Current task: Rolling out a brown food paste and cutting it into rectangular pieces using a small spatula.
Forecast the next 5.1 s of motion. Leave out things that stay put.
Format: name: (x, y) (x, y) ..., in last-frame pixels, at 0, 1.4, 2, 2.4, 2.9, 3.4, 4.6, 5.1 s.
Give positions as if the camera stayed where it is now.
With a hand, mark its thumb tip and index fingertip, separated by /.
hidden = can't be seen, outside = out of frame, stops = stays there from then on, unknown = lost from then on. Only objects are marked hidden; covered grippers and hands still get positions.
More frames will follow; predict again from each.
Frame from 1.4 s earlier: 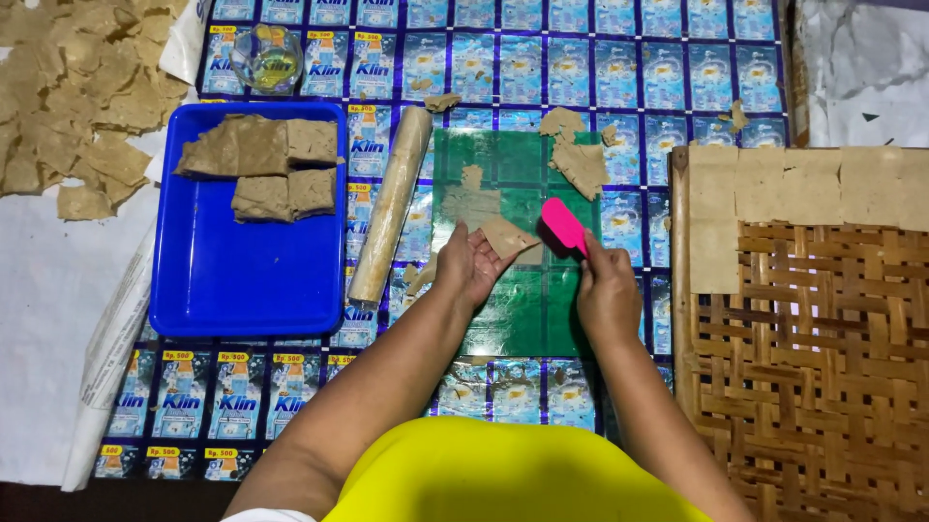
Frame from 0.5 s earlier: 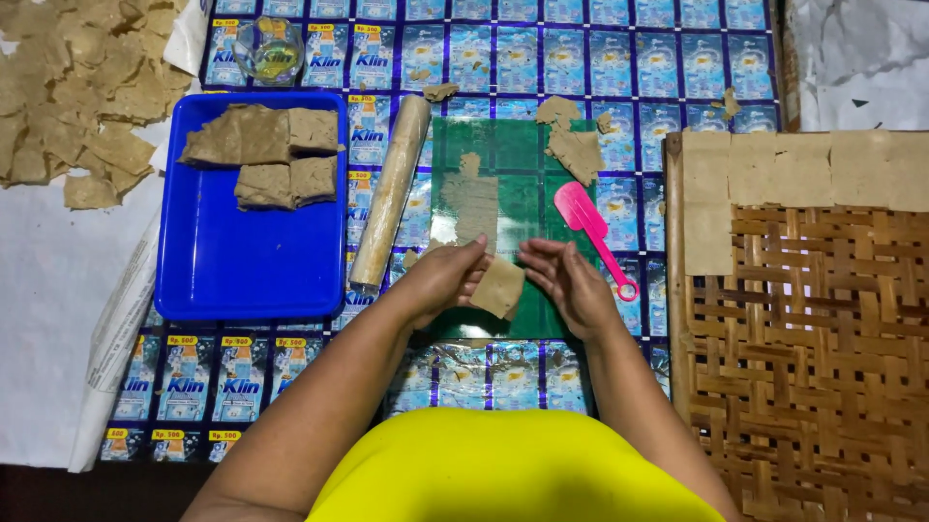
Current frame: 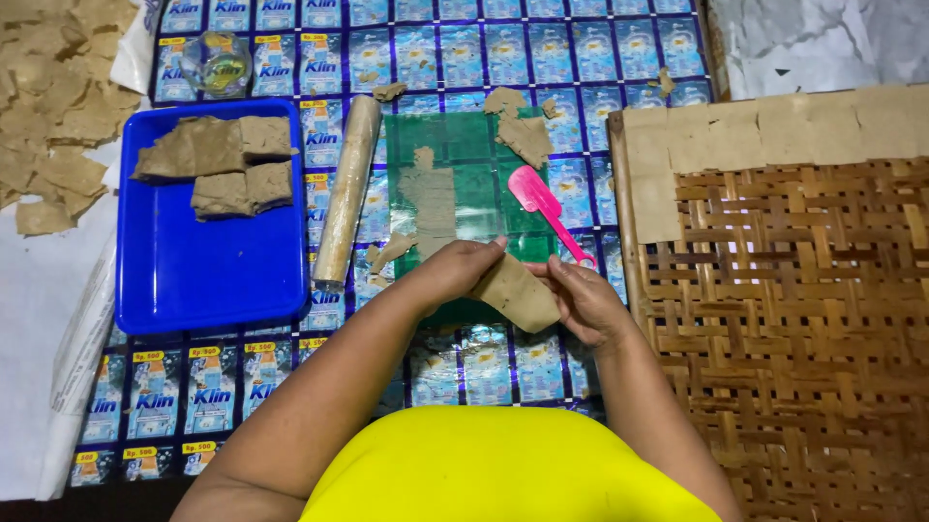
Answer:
pink spatula: (549, 213) (549, 213) (549, 213) (549, 213) (531, 196) (444, 267) (479, 90) (497, 96)
rectangular piece of brown paste: (518, 293) (692, 198) stops
ragged sheet of brown paste: (430, 203) (430, 203) (430, 203) (430, 203) (430, 203) (430, 203) (448, 130) (443, 111)
triangular scrap of brown paste: (525, 138) (525, 138) (525, 138) (525, 138) (525, 138) (525, 138) (479, 119) hidden
left hand: (504, 240)/(503, 272) (496, 254)/(520, 246) (495, 270)/(515, 257) (490, 266)/(513, 258) (422, 257)/(425, 237) (397, 262)/(385, 229) (443, 178)/(441, 145) (459, 185)/(460, 104)
right hand: (557, 260)/(529, 265) (727, 185)/(720, 179) (726, 185)/(724, 174) (719, 206)/(731, 188) (544, 241)/(546, 209) (480, 281)/(467, 269) (524, 171)/(515, 156) (545, 188)/(541, 167)

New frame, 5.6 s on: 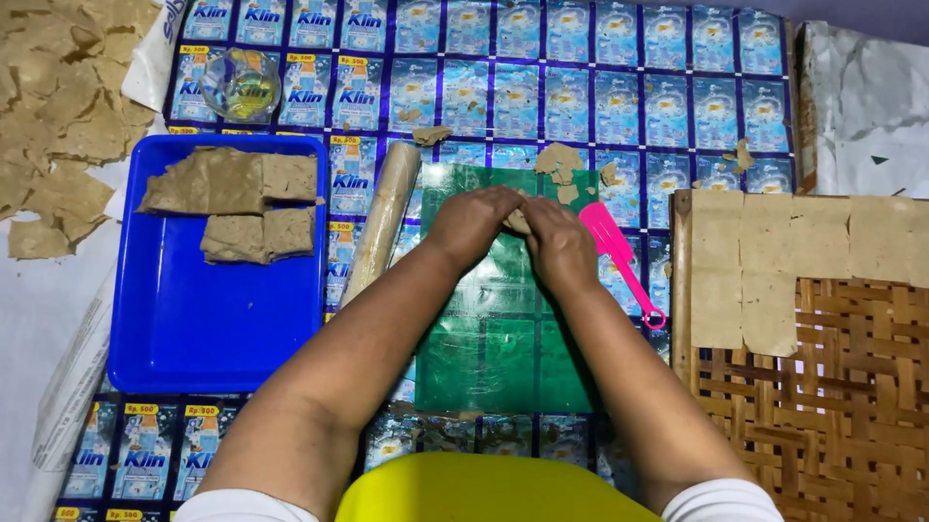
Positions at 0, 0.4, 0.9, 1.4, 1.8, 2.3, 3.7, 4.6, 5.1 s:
wooden rolling pin: (380, 232) (380, 232) (380, 232) (477, 239) (516, 214) (515, 221) (509, 257) (507, 210) (506, 255)
left hand: (502, 213)/(520, 200) (510, 234)/(519, 202) (455, 230)/(445, 182) (470, 267)/(481, 218) (501, 180)/(479, 151) (488, 182)/(483, 144) (479, 250)/(468, 215) (461, 171)/(458, 117) (471, 249)/(467, 211)
right hand: (527, 233)/(521, 205) (514, 248)/(521, 205) (554, 253)/(566, 209) (592, 206)/(589, 193) (562, 186)/(572, 188) (565, 191)/(571, 149) (538, 256)/(572, 218) (538, 162)/(559, 125) (537, 247)/(566, 210)

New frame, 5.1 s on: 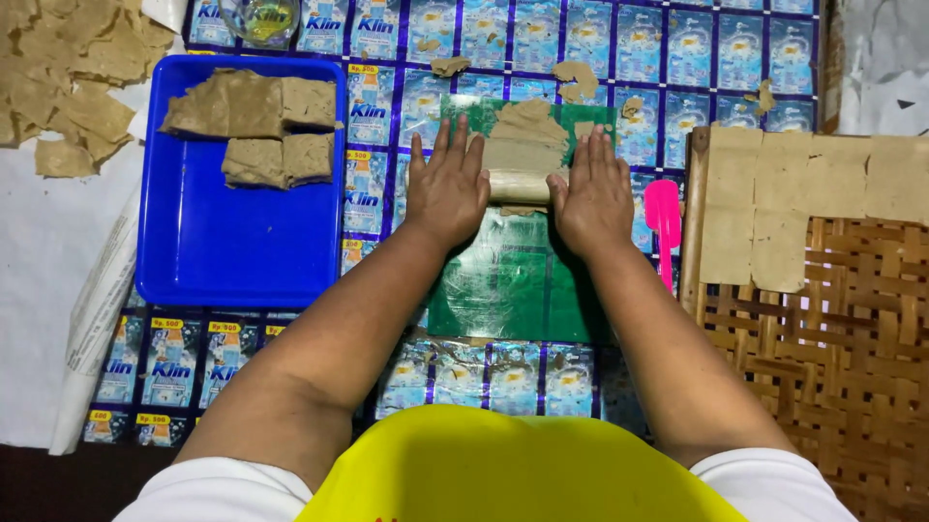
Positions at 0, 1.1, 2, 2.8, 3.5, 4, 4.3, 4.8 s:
wooden rolling pin: (518, 187) (519, 188) (507, 186) (506, 242) (505, 207) (510, 250) (509, 259) (508, 243)
small rounded scrap of brown paste: (576, 80) (576, 80) (545, 189) hidden hidden hidden hidden hidden
left hand: (484, 176)/(480, 137) (491, 156)/(476, 123) (478, 142)/(465, 100) (477, 203)/(467, 161) (463, 148)/(450, 109) (463, 243)/(455, 199) (465, 250)/(455, 208) (468, 209)/(458, 171)
right hand: (552, 177)/(584, 138) (553, 159)/(584, 126) (557, 180)/(557, 175) (554, 272)/(557, 227) (545, 172)/(573, 133) (540, 267)/(579, 219) (538, 279)/(577, 230) (546, 230)/(581, 191)

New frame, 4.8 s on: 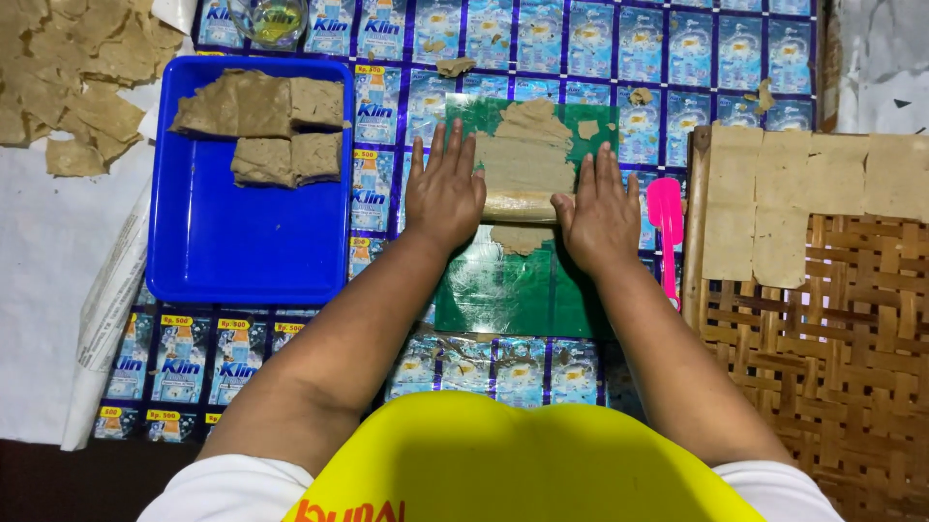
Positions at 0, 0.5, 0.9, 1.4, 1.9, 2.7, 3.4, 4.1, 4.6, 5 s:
wooden rolling pin: (518, 207) (523, 235) (524, 186) (526, 142) (521, 173) (529, 230) (521, 293) (514, 215) (522, 177) (513, 238)
left hand: (481, 173)/(471, 138) (486, 243)/(477, 199) (490, 146)/(477, 109) (488, 42)/outside (472, 141)/(468, 93) (485, 190)/(474, 155) (461, 306)/(474, 269) (484, 198)/(465, 152) (477, 123)/(463, 67) (482, 251)/(471, 205)
right hand: (555, 194)/(589, 157) (557, 266)/(594, 219) (558, 169)/(595, 134) (567, 62)/(598, 23) (560, 147)/(578, 113) (572, 184)/(584, 167) (568, 315)/(584, 274) (549, 206)/(587, 171) (558, 125)/(586, 76) (541, 263)/(574, 214)

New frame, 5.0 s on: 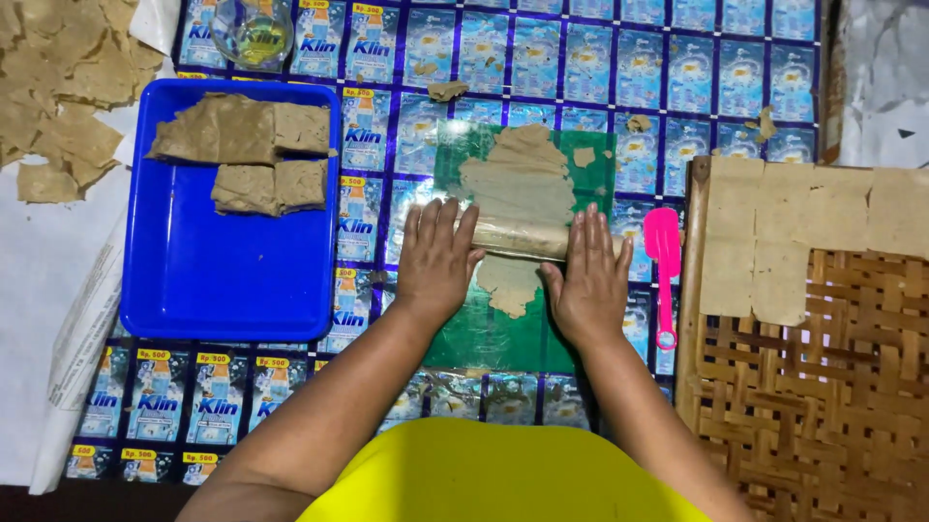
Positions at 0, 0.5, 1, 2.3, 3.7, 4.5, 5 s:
pink spatula: (663, 271) (664, 247) (655, 239) (602, 194) (636, 280) (562, 283) (594, 292)
wooden rolling pin: (515, 239) (444, 189) (414, 186) (419, 188) stops
left hand: (483, 252)/(473, 206) (440, 262)/(406, 236) (418, 257)/(398, 227) (423, 256)/(406, 229) stops
right hand: (543, 264)/(576, 216) (663, 270)/(670, 249) (660, 260)/(664, 253) (596, 194)/(600, 199) (628, 279)/(632, 280) (560, 281)/(564, 286) (593, 303)/(607, 310)

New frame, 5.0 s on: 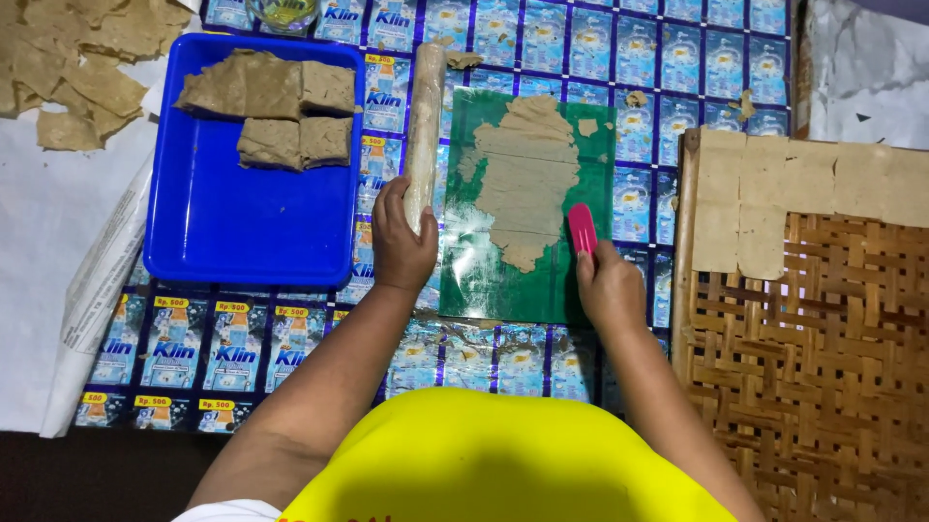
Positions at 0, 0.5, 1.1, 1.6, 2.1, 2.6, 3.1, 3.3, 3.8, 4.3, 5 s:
pink spatula: (585, 244) (561, 268) (563, 220) (569, 201) (521, 274) (520, 258) (521, 216) (523, 194) (591, 206) (593, 231) (582, 157)
right hand: (582, 258)/(594, 267) (556, 281)/(566, 283) (560, 229)/(569, 234) (564, 209)/(573, 215) (514, 288)/(527, 285) (516, 267)/(523, 272) (518, 223)/(526, 230) (521, 203)/(528, 210) (593, 223)/(596, 216) (597, 245)/(586, 221) (569, 185)/(586, 159)

